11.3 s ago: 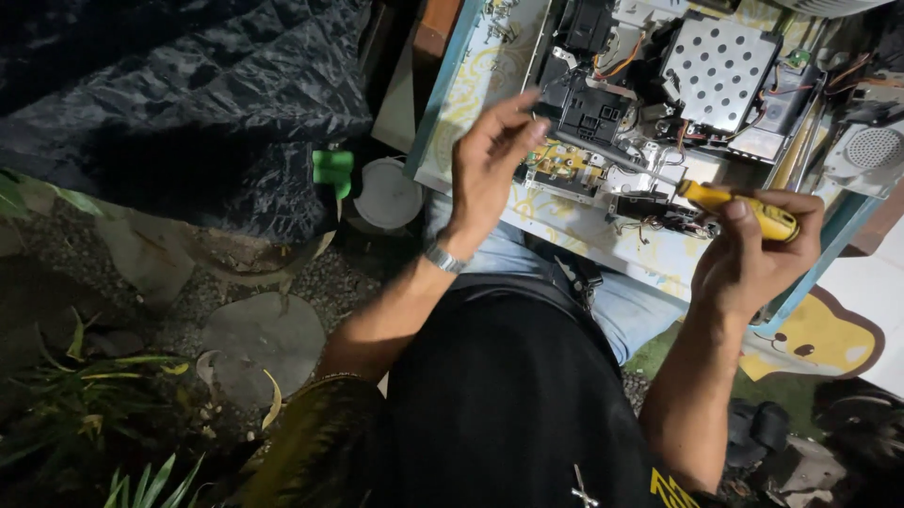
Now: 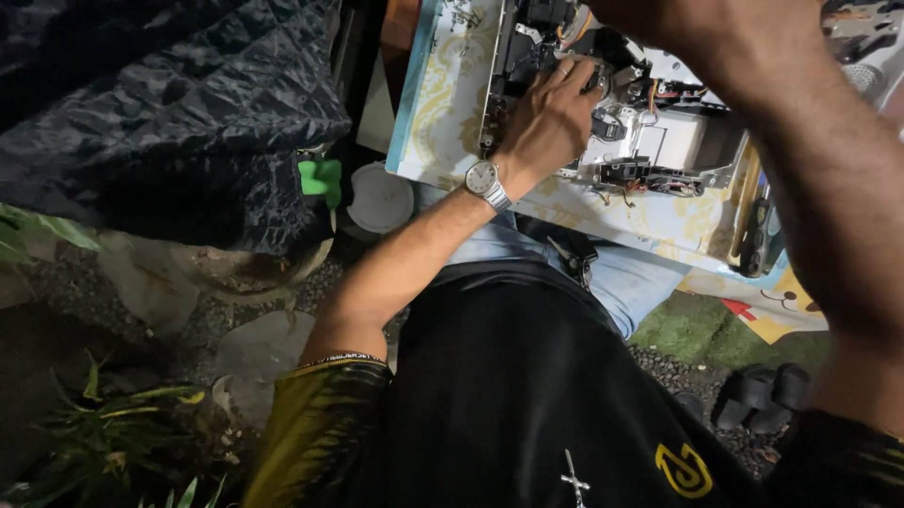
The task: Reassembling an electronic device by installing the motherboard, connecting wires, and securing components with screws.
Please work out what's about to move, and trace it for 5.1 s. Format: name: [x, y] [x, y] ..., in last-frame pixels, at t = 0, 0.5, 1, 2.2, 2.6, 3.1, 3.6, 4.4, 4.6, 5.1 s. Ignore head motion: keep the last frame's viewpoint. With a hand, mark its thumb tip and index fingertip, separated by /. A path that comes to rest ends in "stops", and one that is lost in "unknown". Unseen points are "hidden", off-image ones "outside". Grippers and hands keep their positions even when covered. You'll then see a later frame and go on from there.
yellow-handled screwdriver: hidden [788, 7] [766, 120] [670, 182] [675, 190] [712, 192] [770, 154] [748, 142] [752, 139] [741, 137]
small metal screw: hidden hidden hidden [549, 112] [557, 120] [583, 122] [638, 43] [629, 49] [630, 44] [627, 61]
left hand: [584, 116]/[602, 87] [457, 56]/[457, 42] [460, 47]/[455, 32] [540, 110]/[545, 113] [546, 112]/[551, 113] [578, 119]/[582, 118] [574, 125]/[587, 101] [568, 146]/[592, 86] [562, 143]/[591, 89] [563, 154]/[590, 96]

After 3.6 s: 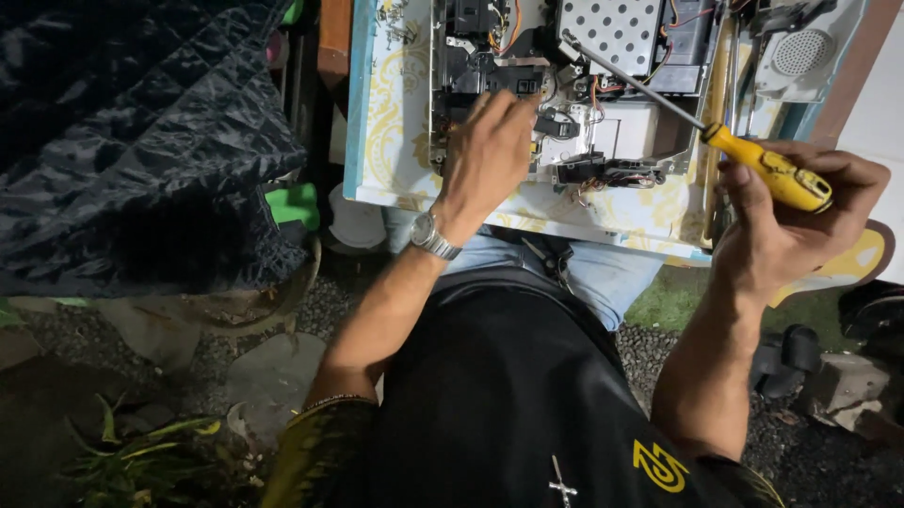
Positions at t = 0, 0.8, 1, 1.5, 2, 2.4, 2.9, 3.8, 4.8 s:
yellow-handled screwdriver: [715, 135] [690, 126] [693, 124] [680, 124] [640, 90] [625, 81] [622, 78] [612, 75] [616, 68]
small metal screw: [566, 38] [557, 46] [556, 41] [554, 60] [553, 81] [540, 81] [537, 81] hidden hidden
left hand: [526, 123]/[534, 98] [527, 142]/[542, 79] [521, 140]/[541, 82] [525, 151]/[541, 89] [515, 146]/[539, 94] [518, 142]/[540, 95] [516, 142]/[541, 92] [509, 138]/[544, 94] [508, 138]/[545, 93]
right hand: [740, 158]/[810, 168] [719, 148]/[781, 155] [718, 145]/[783, 150] [711, 144]/[774, 130] [655, 91]/[710, 62] [628, 80]/[690, 43] [625, 83]/[684, 38] [614, 76]/[665, 37] [639, 63]/[679, 27]

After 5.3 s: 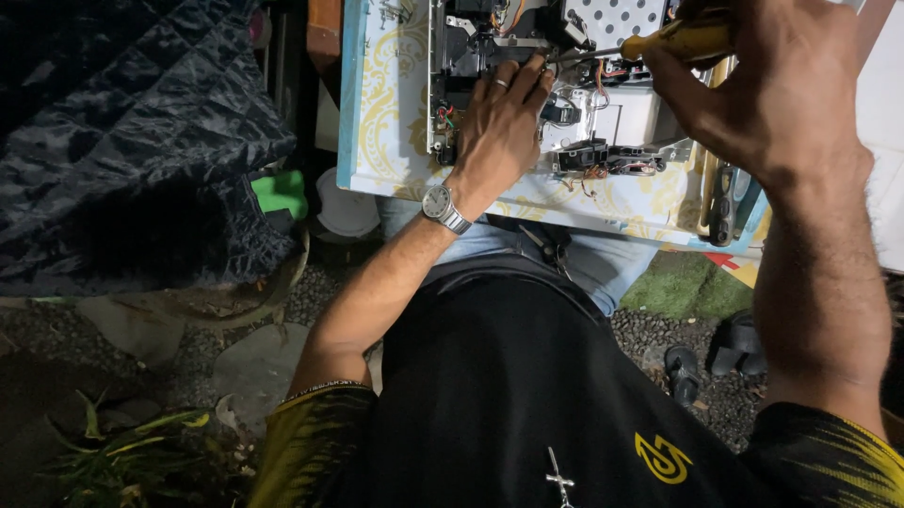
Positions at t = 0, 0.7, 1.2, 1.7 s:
right hand: [650, 53]/[698, 11] [656, 43]/outside [657, 49]/[701, 7] [637, 47]/[655, 27]

